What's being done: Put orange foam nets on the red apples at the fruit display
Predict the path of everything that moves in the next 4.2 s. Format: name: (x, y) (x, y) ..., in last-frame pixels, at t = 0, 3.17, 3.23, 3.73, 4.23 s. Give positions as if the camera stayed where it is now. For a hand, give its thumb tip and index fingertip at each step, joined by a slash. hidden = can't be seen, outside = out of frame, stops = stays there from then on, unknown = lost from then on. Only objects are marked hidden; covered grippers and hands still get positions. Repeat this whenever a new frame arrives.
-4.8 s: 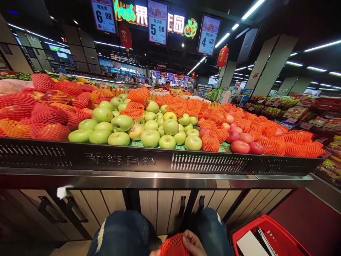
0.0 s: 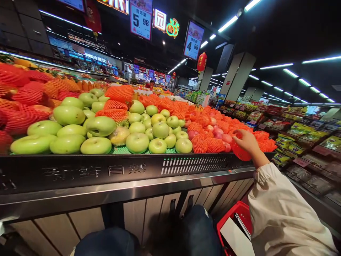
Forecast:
right hand: (233, 137)/(232, 134) (214, 139)/(215, 138) (215, 138)/(215, 139) (209, 146)/(212, 138) (207, 144)/(208, 132)

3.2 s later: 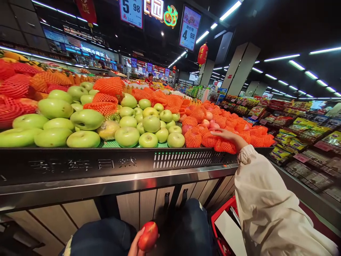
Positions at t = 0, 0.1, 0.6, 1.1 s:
right hand: (208, 134)/(210, 132) (209, 132)/(210, 133) (203, 140)/(207, 132) (201, 139)/(203, 126)

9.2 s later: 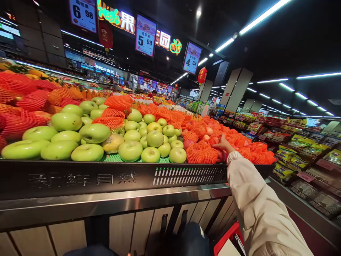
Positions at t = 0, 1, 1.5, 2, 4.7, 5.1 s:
orange foam net: hidden hidden hidden hidden (189, 113) (164, 213)
right hand: (212, 146)/(218, 136) (217, 154)/(226, 145) (223, 161)/(219, 144) unknown

